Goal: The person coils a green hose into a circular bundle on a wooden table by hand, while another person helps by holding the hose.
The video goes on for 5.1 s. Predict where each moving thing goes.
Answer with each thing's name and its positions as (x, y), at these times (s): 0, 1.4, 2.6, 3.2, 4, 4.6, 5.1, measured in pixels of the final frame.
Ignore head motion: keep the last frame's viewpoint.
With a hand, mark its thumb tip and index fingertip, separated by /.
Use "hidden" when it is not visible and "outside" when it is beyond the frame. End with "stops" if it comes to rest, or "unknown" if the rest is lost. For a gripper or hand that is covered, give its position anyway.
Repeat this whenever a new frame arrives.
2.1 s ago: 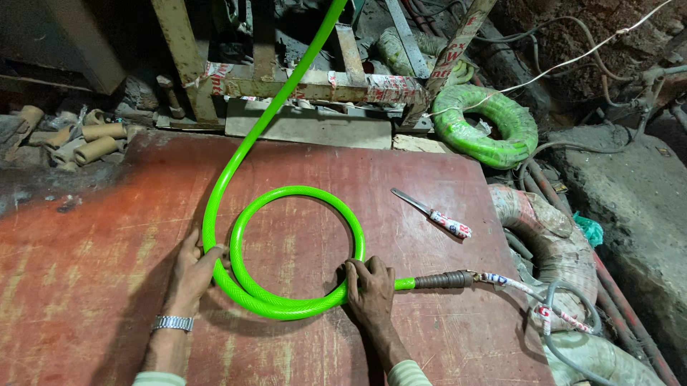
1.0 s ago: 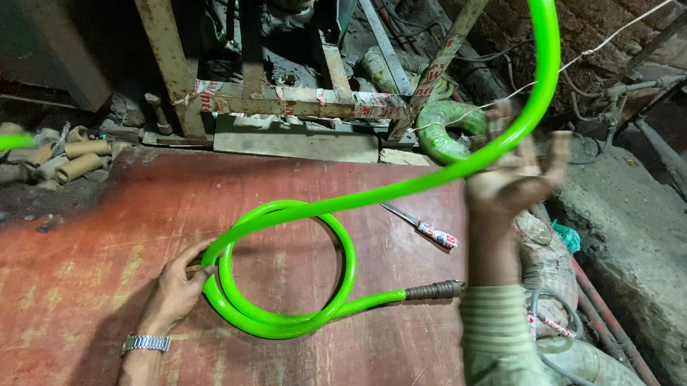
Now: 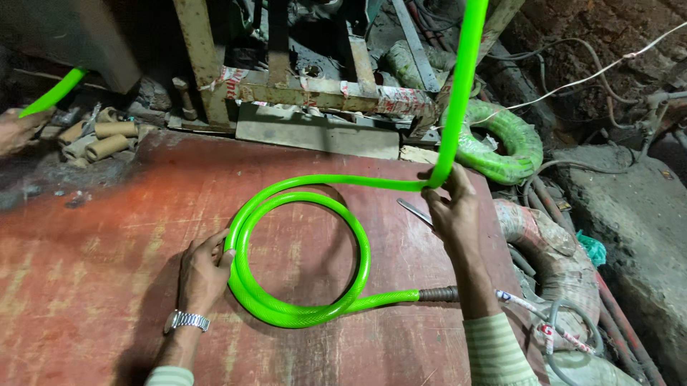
left hand: (230, 254)/(226, 231) (254, 261)/(232, 230) (251, 260)/(233, 229) (295, 255)/(290, 236) (346, 298)/(336, 297) (305, 274)/(307, 262) (277, 259)/(279, 259)
right hand: (421, 190)/(424, 171) (421, 252)/(429, 232) (379, 300)/(385, 278) (372, 312)/(374, 292) (372, 309)/(379, 288) (371, 315)/(373, 291) (357, 316)/(363, 297)

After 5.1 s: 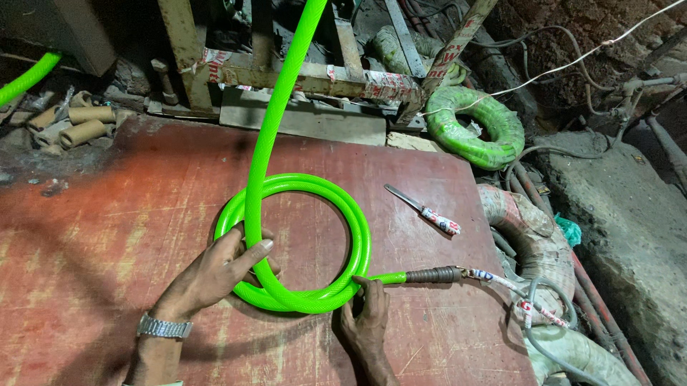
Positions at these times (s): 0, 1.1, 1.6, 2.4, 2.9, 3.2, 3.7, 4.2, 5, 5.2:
left hand: (270, 243)/(273, 244) (256, 272)/(252, 301) (225, 238)/(222, 248) (225, 241)/(214, 244) (244, 245)/(207, 237) (245, 246)/(209, 239) (212, 241)/(204, 229) (218, 249)/(206, 232) (216, 245)/(210, 229) (219, 242)/(206, 223)
right hand: (349, 298)/(355, 280) (350, 293)/(358, 276) (360, 287)/(369, 274) (357, 266)/(373, 253) (349, 250)/(373, 235) (351, 251)/(373, 235) (343, 285)/(367, 260) (346, 287)/(369, 261) (349, 260)/(367, 241) (347, 202)/(361, 184)

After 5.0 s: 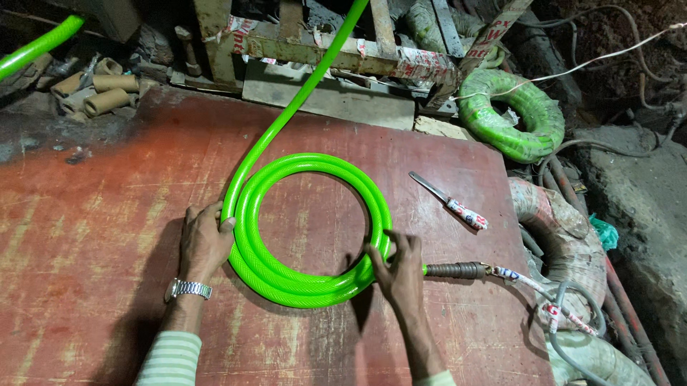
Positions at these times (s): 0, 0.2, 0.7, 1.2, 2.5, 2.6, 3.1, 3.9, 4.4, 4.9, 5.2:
left hand: (232, 222)/(226, 205) (235, 219)/(223, 199) (230, 223)/(231, 192) (231, 222)/(229, 194) (233, 221)/(233, 196) (233, 221)/(233, 196) (234, 222)/(233, 196) (233, 220)/(225, 201) stops
right hand: (366, 247)/(387, 229) (369, 188)/(385, 168) outside outside (450, 140)/(481, 117) (441, 146)/(475, 122) (432, 171)/(459, 153) (413, 213)/(448, 197) (404, 232)/(439, 216) (402, 253)/(416, 240) (397, 265)/(410, 248)

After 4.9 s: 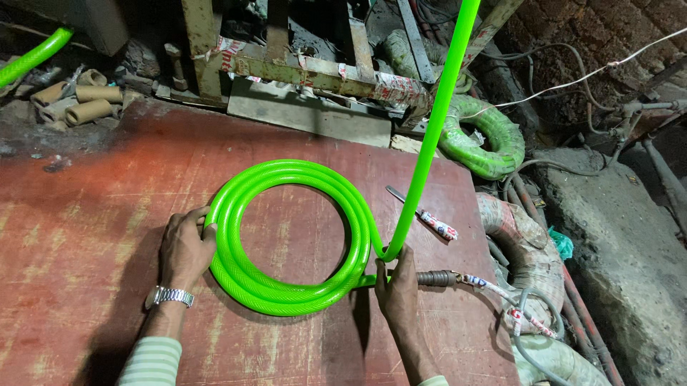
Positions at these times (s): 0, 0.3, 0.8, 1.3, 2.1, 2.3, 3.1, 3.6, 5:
left hand: (211, 228)/(210, 210) (214, 232)/(209, 209) (212, 231)/(209, 209) (212, 231)/(209, 208) (312, 244)/(311, 205) (319, 253)/(328, 215) (300, 269)/(305, 277) (294, 258)/(301, 248) (241, 240)/(236, 253)
right hand: (380, 260)/(393, 248) (376, 272)/(388, 255) (369, 284)/(380, 267) (365, 295)/(381, 276) (360, 296)/(365, 277) stops

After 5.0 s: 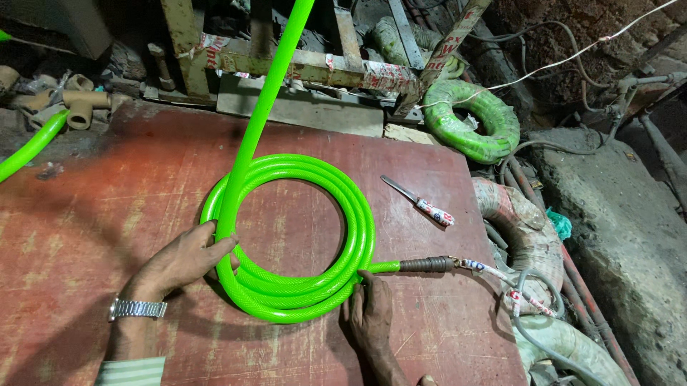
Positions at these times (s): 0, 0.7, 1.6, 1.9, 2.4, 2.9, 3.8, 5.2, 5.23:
bright green hose: (290, 167) (291, 168) (284, 168) (283, 168) (284, 168) (285, 168) (286, 167) (270, 165) (270, 165)
left hand: (235, 238)/(231, 251) (216, 235)/(206, 215) (190, 223)/(182, 222) (192, 228)/(184, 228) (190, 230)/(183, 231) (195, 230)/(188, 218) (197, 230)/(190, 217) (195, 229)/(188, 202) (195, 228)/(189, 202)
right hand: (360, 288)/(362, 272) (357, 288)/(363, 274) (293, 324)/(298, 310) (292, 324)/(297, 312) (293, 322)/(297, 311) (293, 321)/(298, 306) (294, 316)/(308, 294) (388, 55)/(398, 49) (392, 57)/(403, 51)

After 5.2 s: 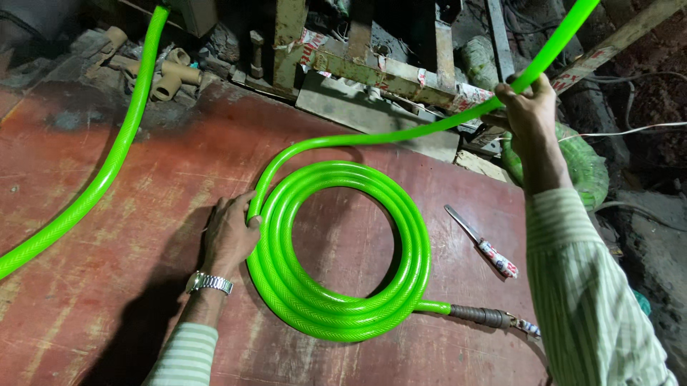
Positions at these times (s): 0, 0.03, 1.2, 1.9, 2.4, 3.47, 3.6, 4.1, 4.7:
bright green hose: (342, 174) (342, 174) (348, 174) (348, 173) (349, 175) (361, 178) (359, 177) (366, 178) (371, 182)
left hand: (255, 220)/(254, 193) (255, 220)/(254, 193) (257, 219)/(263, 197) (257, 220)/(262, 197) (256, 222)/(263, 200) (255, 220)/(261, 200) (253, 219)/(260, 200) (254, 221)/(260, 201) (256, 234)/(254, 215)
right hand: (497, 83)/(510, 78) (501, 87)/(515, 82) (490, 167)/(512, 155) (483, 202)/(501, 194) (467, 220)/(485, 214) (450, 261)/(469, 254) (447, 265)/(465, 256) (444, 281)/(455, 273) (441, 290)/(452, 274)

